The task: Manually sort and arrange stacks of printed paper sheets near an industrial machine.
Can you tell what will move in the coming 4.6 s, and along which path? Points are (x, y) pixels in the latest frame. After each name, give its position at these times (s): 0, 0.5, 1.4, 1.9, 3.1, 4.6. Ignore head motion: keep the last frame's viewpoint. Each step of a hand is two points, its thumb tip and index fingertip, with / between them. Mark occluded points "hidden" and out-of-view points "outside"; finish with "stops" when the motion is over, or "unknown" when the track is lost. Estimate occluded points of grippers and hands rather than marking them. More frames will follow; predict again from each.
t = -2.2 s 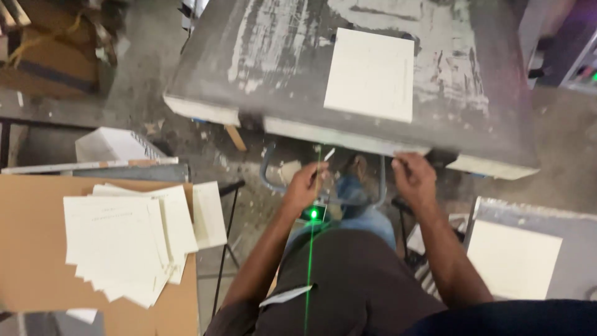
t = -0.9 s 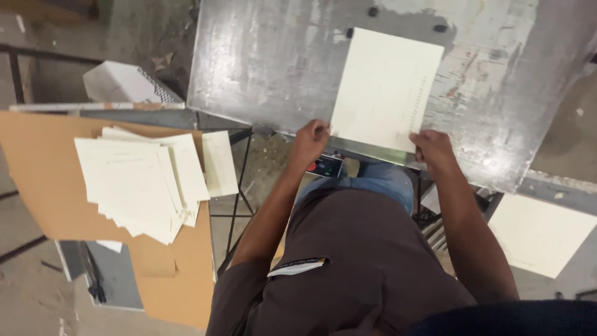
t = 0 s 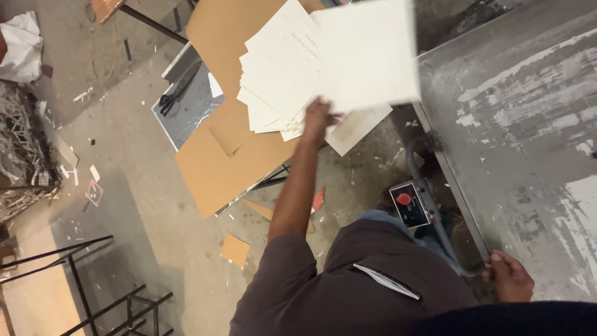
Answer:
cream printed paper sheet: (365, 56) (297, 68) (289, 76) stops
cream printed paper sheet: outside outside outside outside outside (557, 247)
left hand: (331, 103)/(326, 99) (288, 108)/(289, 110) (408, 202)/(411, 196) (397, 200)/(398, 195) (445, 234)/(443, 234) (543, 188)/(569, 148)
right hand: (497, 256)/(494, 253) (510, 282)/(511, 279) outside outside outside (574, 308)/(569, 303)

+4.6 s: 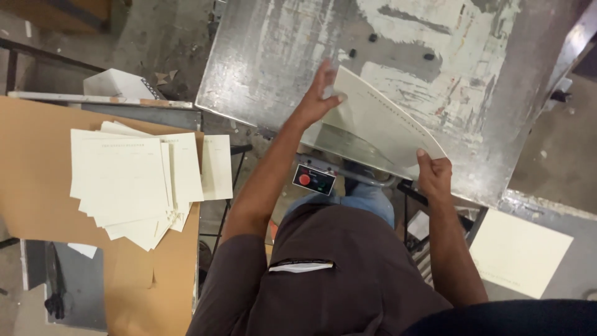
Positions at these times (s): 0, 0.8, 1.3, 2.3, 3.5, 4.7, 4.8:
cream printed paper sheet: (382, 126) (392, 138) (397, 119) (384, 104) (393, 105) hidden hidden
left hand: (339, 101)/(326, 65) (340, 120)/(345, 114) (346, 101)/(347, 87) (336, 131)/(338, 127) (327, 194)/(328, 191) (278, 205)/(276, 202) (275, 205)/(272, 204)
right hand: (420, 153)/(418, 151) (428, 149)/(439, 133) (446, 141)/(445, 134) (408, 143)/(416, 132) (410, 129)/(427, 121) (367, 143)/(365, 133) (368, 156)/(366, 147)

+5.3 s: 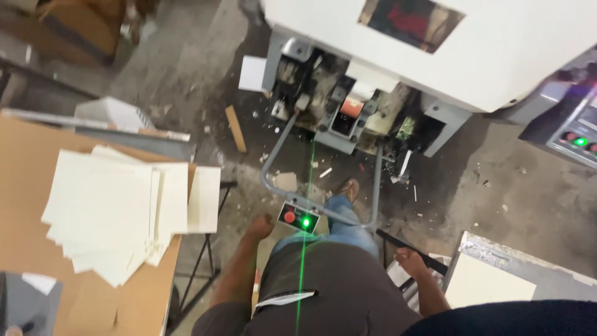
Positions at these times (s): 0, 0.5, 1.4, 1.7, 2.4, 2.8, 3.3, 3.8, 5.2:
cream printed paper sheet: hidden hidden (386, 118) (385, 117) (387, 114) (368, 145) (259, 107) (96, 172) (202, 162)
left hand: (274, 221)/(274, 215) (317, 180)/(319, 175) (343, 149)/(336, 129) (342, 149)/(336, 131) (339, 147)/(335, 132) (324, 173)/(326, 175) (240, 158)/(238, 153) (137, 203)/(131, 208) (274, 193)/(274, 188)
right hand: (393, 253)/(396, 249) (406, 198)/(407, 188) (420, 157)/(414, 162) (411, 156)/(406, 164) (405, 165)/(407, 163) (393, 191)/(393, 186) (373, 179)/(372, 174) (373, 182)/(372, 177) (472, 262)/(482, 259)

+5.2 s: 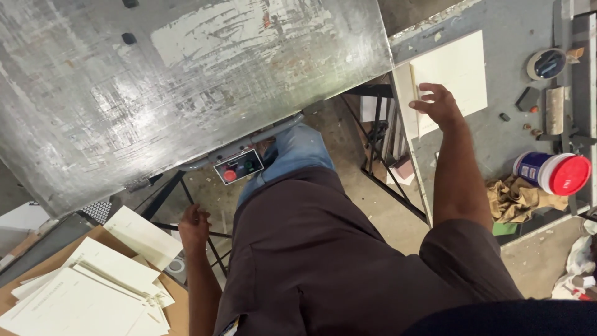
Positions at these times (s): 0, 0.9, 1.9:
cream printed paper sheet: (450, 77) (448, 85) (267, 85)
left hand: (201, 211)/(199, 204) (204, 204)/(203, 195) (213, 136)/(238, 136)
right hand: (411, 105)/(422, 88) (405, 108)/(416, 98) (304, 136)/(299, 126)

